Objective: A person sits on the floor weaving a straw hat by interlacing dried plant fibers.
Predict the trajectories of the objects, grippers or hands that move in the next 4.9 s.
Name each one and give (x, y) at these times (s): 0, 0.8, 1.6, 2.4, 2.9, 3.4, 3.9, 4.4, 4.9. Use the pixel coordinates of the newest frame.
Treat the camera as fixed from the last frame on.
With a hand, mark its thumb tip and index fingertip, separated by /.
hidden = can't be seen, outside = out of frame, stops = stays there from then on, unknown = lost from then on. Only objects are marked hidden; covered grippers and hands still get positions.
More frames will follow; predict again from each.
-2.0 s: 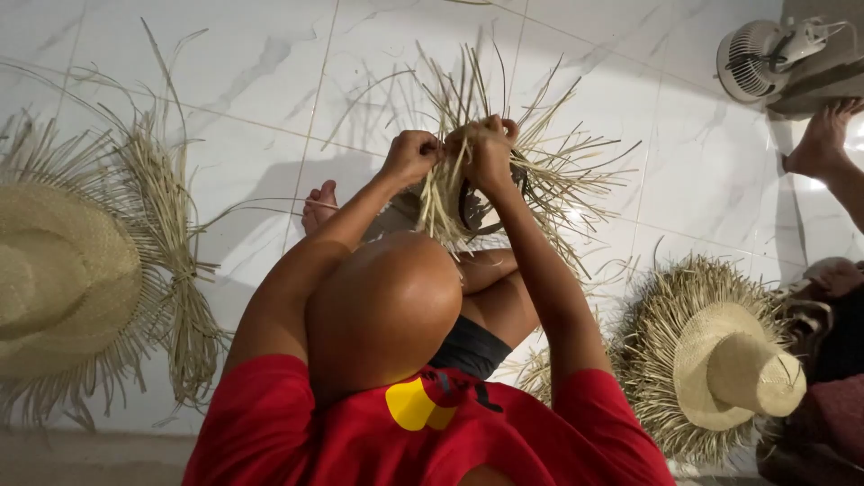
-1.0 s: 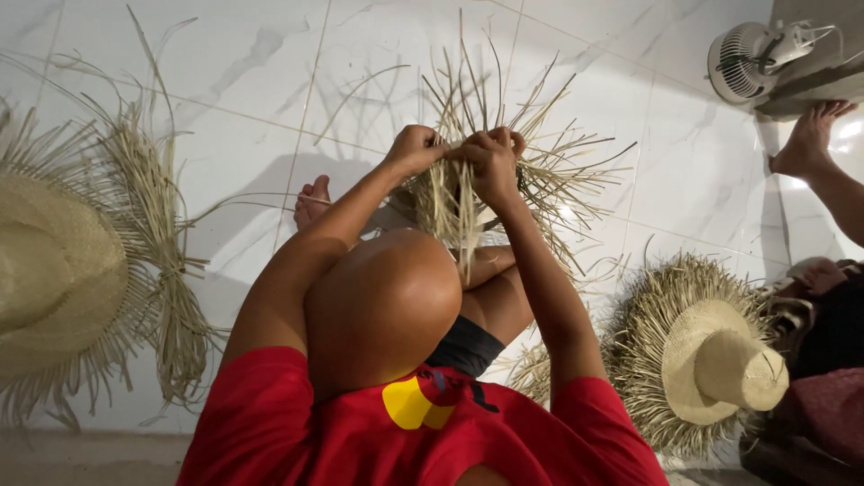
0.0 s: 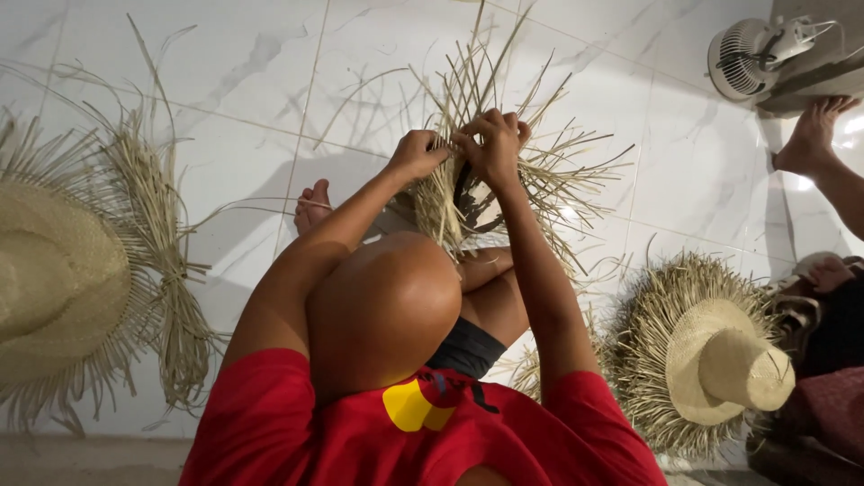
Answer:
left hand: (446, 153)/(442, 156) (448, 151)/(442, 150) (451, 145)/(444, 151) (456, 154)/(450, 155) (457, 158)/(451, 159) (464, 149)/(452, 149) (459, 160)/(456, 154) (465, 148)/(444, 142) (450, 130)/(433, 144)
right hand: (450, 136)/(466, 137) (454, 147)/(465, 145) (460, 154)/(467, 154) (459, 153)/(469, 149) (470, 141)/(474, 140) (467, 164)/(473, 159) (469, 146)/(476, 143) (463, 176)/(474, 173) (431, 249)/(410, 235)

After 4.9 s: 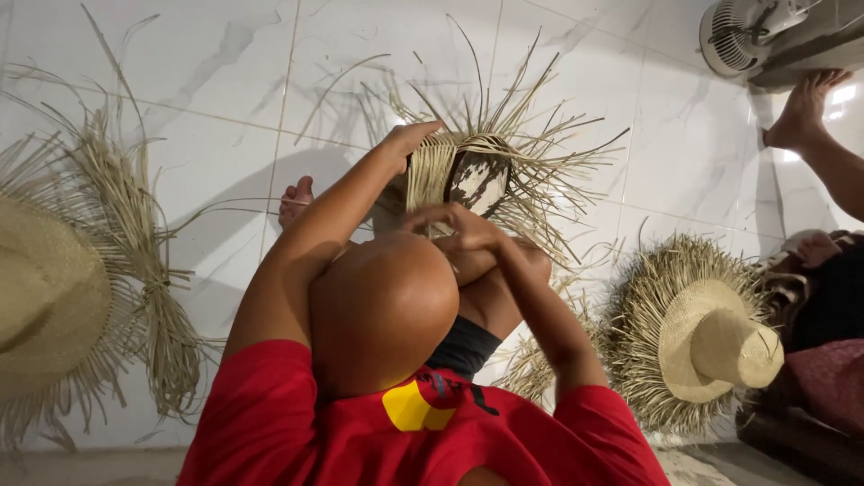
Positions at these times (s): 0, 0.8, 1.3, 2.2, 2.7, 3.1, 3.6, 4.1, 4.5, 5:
left hand: (438, 122)/(422, 138) (454, 151)/(440, 159) (466, 156)/(437, 145) (460, 138)/(442, 143) (430, 147)/(418, 145) (418, 146)/(415, 144) (417, 143)/(418, 139) (422, 144)/(420, 141) (423, 141)/(423, 140) (429, 137)/(427, 136)
right hand: (422, 247)/(400, 233) (480, 117)/(483, 123) unknown

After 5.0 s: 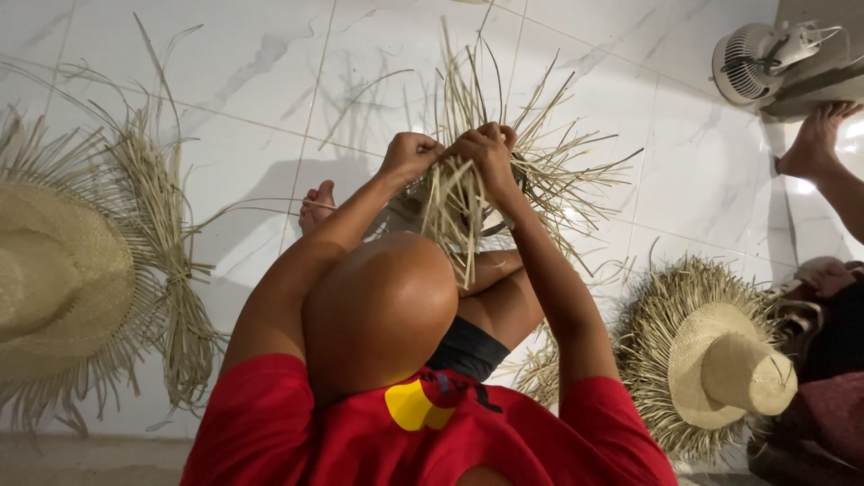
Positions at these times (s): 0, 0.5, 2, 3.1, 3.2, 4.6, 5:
left hand: (443, 150)/(441, 149) (444, 152)/(442, 153) (455, 156)/(451, 157) (462, 160)/(459, 158) (462, 158)/(457, 161) (471, 160)/(462, 167) (472, 164)/(462, 169)
right hand: (447, 159)/(450, 152) (447, 155)/(458, 157) (457, 151)/(472, 150) (467, 154)/(480, 151) (469, 160)/(481, 158) (472, 161)/(485, 163) (475, 164)/(483, 163)

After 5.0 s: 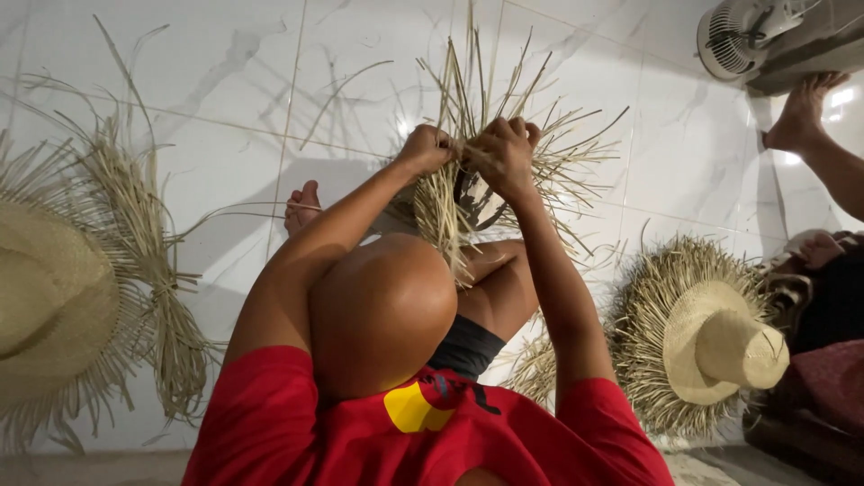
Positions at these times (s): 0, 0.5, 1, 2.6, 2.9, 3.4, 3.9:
left hand: (461, 153)/(451, 158) (458, 153)/(453, 147) (452, 149)/(448, 148) (474, 149)/(441, 136) (471, 140)/(449, 144) (464, 140)/(447, 141) (445, 119)/(431, 133)
right hand: (464, 153)/(472, 151) (461, 147)/(469, 144) (443, 222)/(429, 161) unknown

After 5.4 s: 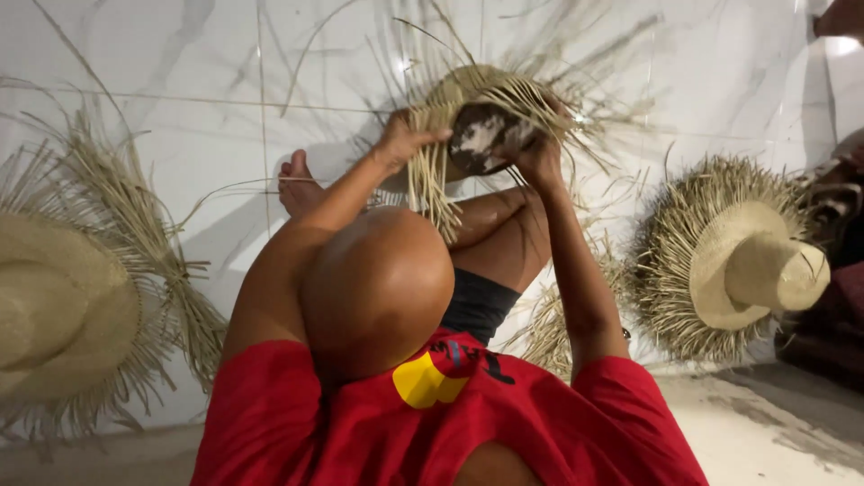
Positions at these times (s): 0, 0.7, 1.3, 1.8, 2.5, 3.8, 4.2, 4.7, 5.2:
tied bundle of straw fibers: (159, 254) (159, 254) (159, 254) (182, 205) (146, 224) (93, 54) (235, 37) (136, 41) (127, 251)
flat bamboo stick: hidden hidden hidden hidden hidden (657, 236) (522, 165) (631, 141) (638, 114)
left hand: (450, 142)/(441, 128) (431, 138)/(416, 136) (401, 97)/(403, 114) (240, 251)/(193, 247) (169, 217)/(170, 233) outside outside outside/(151, 3) (274, 101)/(225, 67)
right hand: (496, 158)/(518, 129) (484, 155)/(521, 114) (392, 219)/(391, 206) (621, 224)/(630, 213) (523, 254)/(552, 249) (623, 228)/(630, 225) (472, 170)/(471, 163) (542, 160)/(547, 162) (600, 151)/(610, 146)

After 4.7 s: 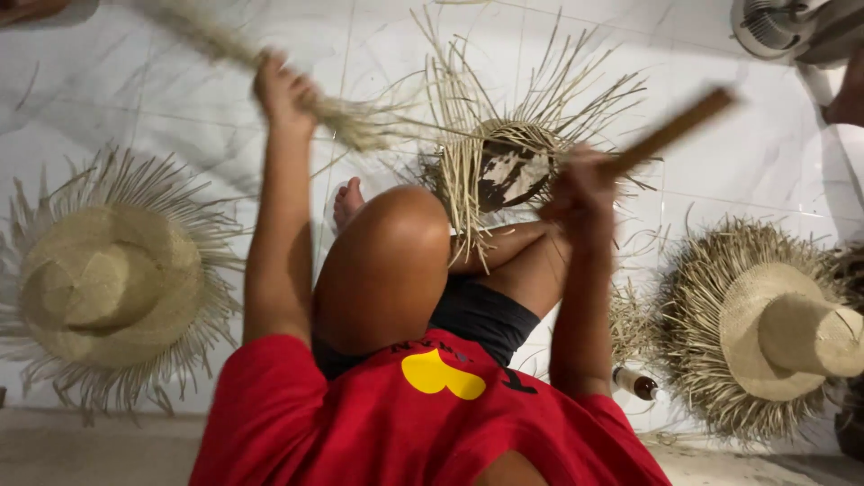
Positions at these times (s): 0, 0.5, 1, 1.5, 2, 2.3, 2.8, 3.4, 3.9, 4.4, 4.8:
tied bundle of straw fibers: (270, 70) (242, 182) stops
flat bamboo stick: (645, 149) (653, 130) (677, 119) (624, 83) (730, 182) (766, 232) (699, 96) (723, 172) (665, 149) (643, 128) (629, 98)
single straw strand: hidden hidden hidden hidden (555, 140) (428, 195) (519, 255) (422, 243) (588, 153) (596, 157) hidden
left hand: (272, 56)/(279, 61) (353, 124)/(322, 101) (567, 142)/(556, 152) (570, 140)/(557, 157) (516, 125)/(511, 155) (431, 47)/(440, 70) (589, 128)/(589, 150) (457, 154)/(466, 143) (592, 180)/(597, 173) (592, 165)/(571, 170) (585, 158)/(570, 172)
right hand: (566, 167)/(571, 169) (622, 164)/(629, 158) (654, 114)/(611, 133) (616, 69)/(597, 105) (716, 175)/(705, 194) (750, 217)/(732, 238) (634, 98)/(604, 132) (712, 166)/(700, 185) (689, 119)/(628, 135) (604, 140)/(593, 181) (613, 95)/(603, 137)

